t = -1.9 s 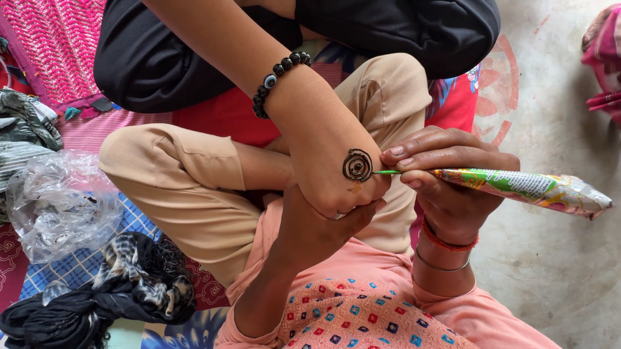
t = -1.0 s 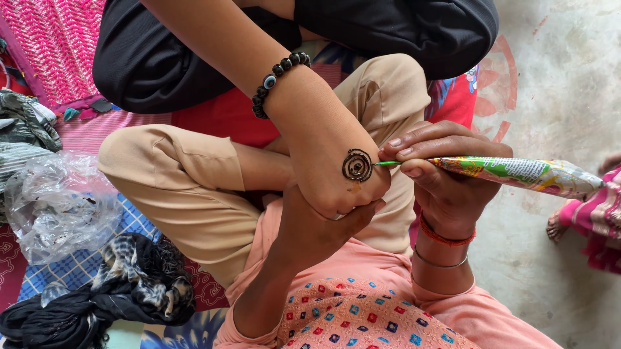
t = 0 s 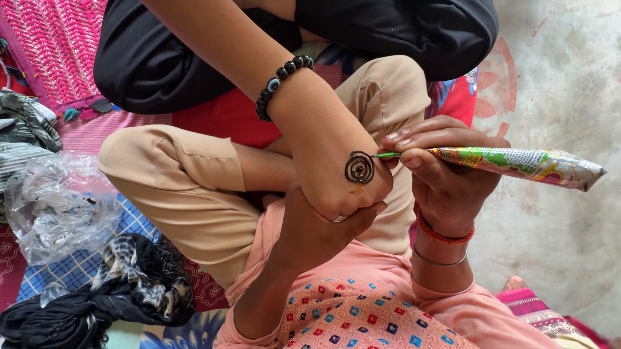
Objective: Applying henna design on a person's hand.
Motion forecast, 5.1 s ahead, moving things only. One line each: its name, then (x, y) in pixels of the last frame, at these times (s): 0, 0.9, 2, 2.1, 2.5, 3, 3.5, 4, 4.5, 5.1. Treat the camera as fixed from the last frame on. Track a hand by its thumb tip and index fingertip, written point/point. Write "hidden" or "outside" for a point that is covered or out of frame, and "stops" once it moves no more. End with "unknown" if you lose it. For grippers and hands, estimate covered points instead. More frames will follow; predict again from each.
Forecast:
green and silver henna cone: (505, 161) (501, 159) (494, 170) (493, 171) (489, 179) (488, 185) (487, 181) (485, 188) stops
right hand: (408, 157)/(408, 149) (397, 149)/(401, 146) (382, 154)/(391, 141) (381, 156)/(392, 141) (375, 160)/(385, 146) (373, 162)/(383, 149) (378, 159)/(388, 145) (370, 163)/(381, 149) stops

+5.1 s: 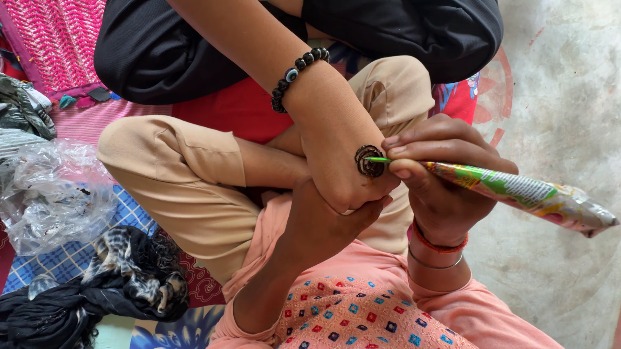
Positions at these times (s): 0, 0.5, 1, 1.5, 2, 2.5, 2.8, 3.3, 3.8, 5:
green and silver henna cone: (506, 188) (506, 191) (498, 196) (494, 198) (494, 203) (492, 208) stops
right hand: (384, 165)/(397, 151) (402, 163)/(409, 152) (390, 157)/(406, 146) (386, 160)/(402, 146) (383, 164)/(397, 150) (382, 173)/(398, 153) (382, 178)/(397, 155) (384, 184)/(398, 159) (383, 175)/(395, 156) (387, 179)/(399, 159)

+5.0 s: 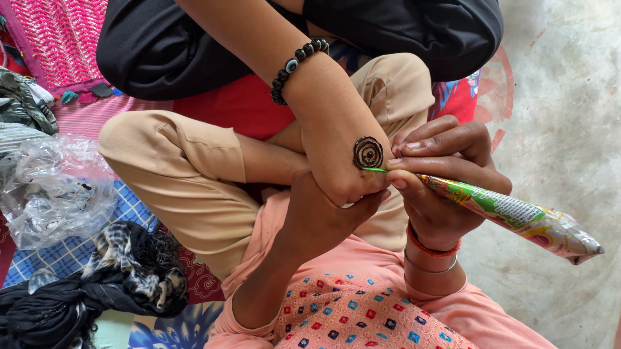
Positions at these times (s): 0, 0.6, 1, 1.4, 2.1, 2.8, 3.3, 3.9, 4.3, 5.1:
green and silver henna cone: (495, 207) (498, 206) (503, 203) (503, 203) (509, 196) (514, 176) (513, 171) (510, 167) (511, 164) (416, 277)
left hand: (383, 194)/(380, 182) (382, 195)/(378, 182) (382, 197)/(378, 182) (381, 196)/(378, 182) (384, 197)/(383, 179) (382, 202)/(377, 185) (386, 201)/(379, 182) (384, 203)/(378, 186) (385, 203)/(377, 186) (387, 195)/(370, 192)
right hand: (390, 176)/(402, 156) (395, 174)/(404, 158) (400, 173)/(407, 161) (401, 170)/(407, 161) (417, 170)/(417, 159) (426, 156)/(430, 143) (425, 147)/(427, 145) (418, 143)/(420, 140) (426, 143)/(424, 136) (358, 236)/(375, 240)

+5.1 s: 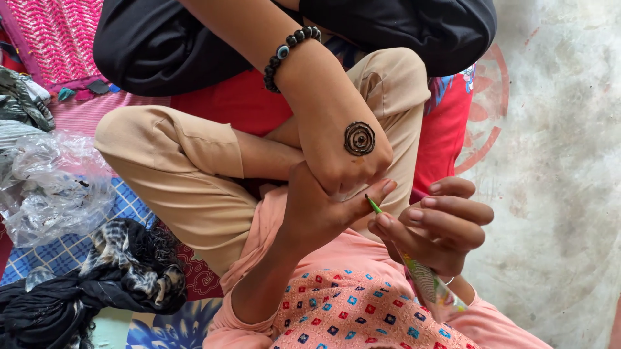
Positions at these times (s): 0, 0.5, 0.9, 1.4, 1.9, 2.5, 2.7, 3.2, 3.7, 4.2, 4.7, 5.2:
green and silver henna cone: (417, 269) (472, 239) (417, 284) (500, 282) (496, 173) (485, 234) (481, 218) (480, 212) (477, 212) (478, 209) (478, 207) (480, 199)
left hand: (387, 188)/(371, 186) (384, 182)/(369, 186) (378, 176)/(369, 182) (382, 186)/(365, 187) (386, 224)/(364, 197) (389, 253)/(379, 194) (390, 251)/(377, 193) (391, 251)/(378, 193) (393, 248)/(381, 188) (391, 245)/(381, 187) (388, 243)/(377, 189) (388, 249)/(381, 187)
right hand: (359, 229)/(375, 233) (432, 246)/(426, 237) (350, 264)/(359, 250) (445, 260)/(455, 250) (446, 171)/(426, 143) (396, 211)/(413, 184) (399, 198)/(410, 177) (402, 198)/(408, 178) (392, 194)/(404, 176) (388, 192)/(401, 174) (390, 192)/(404, 175) (403, 186)/(406, 169)

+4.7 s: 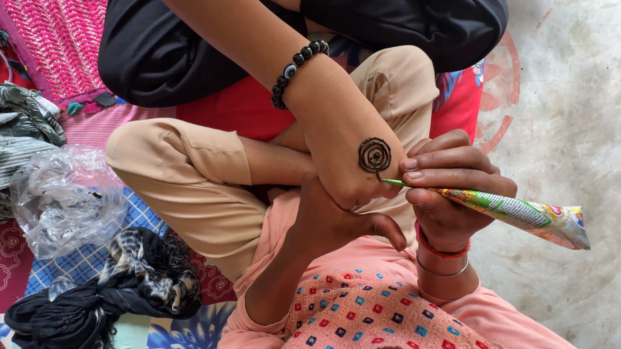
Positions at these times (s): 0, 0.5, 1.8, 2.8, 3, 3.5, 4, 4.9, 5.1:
green and silver henna cone: (497, 206) (498, 198) (499, 196) (501, 189) (501, 188) (504, 174) stops
left hand: (403, 244)/(389, 189) (404, 249)/(394, 187) (399, 250)/(391, 188) (397, 249)/(385, 192) (399, 250)/(387, 191) (396, 256)/(382, 194) (393, 255)/(382, 197) (400, 254)/(387, 196) (398, 257)/(386, 197)
right hand: (405, 193)/(418, 175) (418, 186)/(420, 169) (411, 183)/(418, 169) (418, 178)/(419, 165) (416, 177)/(418, 164) (439, 177)/(428, 157) (423, 178)/(415, 162) (426, 183)/(417, 163) (425, 183)/(417, 164)

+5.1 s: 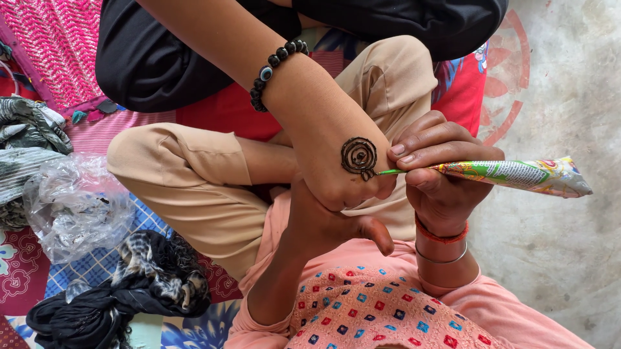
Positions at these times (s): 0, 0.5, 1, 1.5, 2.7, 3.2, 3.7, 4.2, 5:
green and silver henna cone: (496, 173) (496, 165) (498, 165) (498, 166) (494, 156) (496, 158) (497, 160) (495, 156) (493, 150)
left hand: (393, 255)/(379, 195) (390, 260)/(385, 190) (391, 258)/(382, 191) (388, 258)/(379, 197) (387, 264)/(379, 200) (387, 259)/(378, 193) (385, 266)/(379, 205) (385, 266)/(381, 200) (389, 262)/(378, 204)
right hand: (415, 180)/(409, 160) (421, 175)/(412, 159) (417, 169)/(410, 154) (417, 174)/(412, 158) (415, 165)/(407, 155) (415, 170)/(405, 156) (413, 164)/(406, 161) (421, 169)/(411, 154) (417, 161)/(407, 149)

